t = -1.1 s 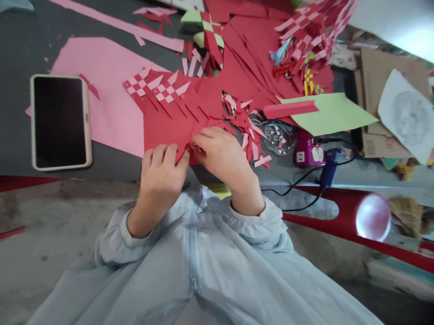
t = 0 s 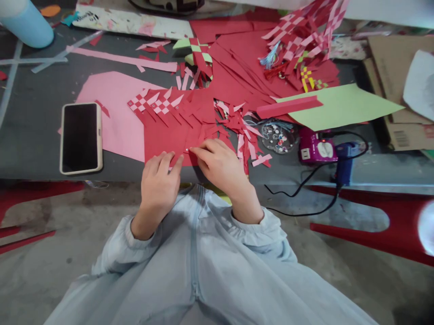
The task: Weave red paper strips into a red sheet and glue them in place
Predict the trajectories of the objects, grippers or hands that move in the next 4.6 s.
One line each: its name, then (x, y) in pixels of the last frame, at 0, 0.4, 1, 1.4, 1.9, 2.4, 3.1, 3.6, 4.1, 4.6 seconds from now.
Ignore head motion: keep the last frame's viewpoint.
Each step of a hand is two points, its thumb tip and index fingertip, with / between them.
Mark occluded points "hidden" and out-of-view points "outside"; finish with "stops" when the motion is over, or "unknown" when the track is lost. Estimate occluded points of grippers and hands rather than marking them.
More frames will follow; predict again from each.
right hand: (198, 155)/(189, 151) (195, 155)/(186, 151) (194, 155)/(185, 152) (196, 154)/(185, 151) (196, 154)/(185, 152) (196, 154)/(185, 152) (200, 154)/(186, 150) (199, 154)/(185, 149) (201, 153)/(185, 150) (221, 156)/(206, 157)

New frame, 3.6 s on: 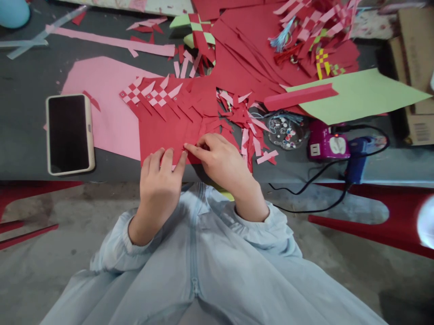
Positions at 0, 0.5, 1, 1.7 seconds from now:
folded red paper strip: (190, 153) (190, 154) (195, 151) (201, 148)
left hand: (177, 171)/(184, 153) (176, 171)/(185, 154) (173, 167)/(176, 156) (191, 149)/(186, 133)
right hand: (199, 151)/(184, 146) (201, 150)/(184, 147) (223, 154)/(206, 154) (219, 163)/(206, 154)

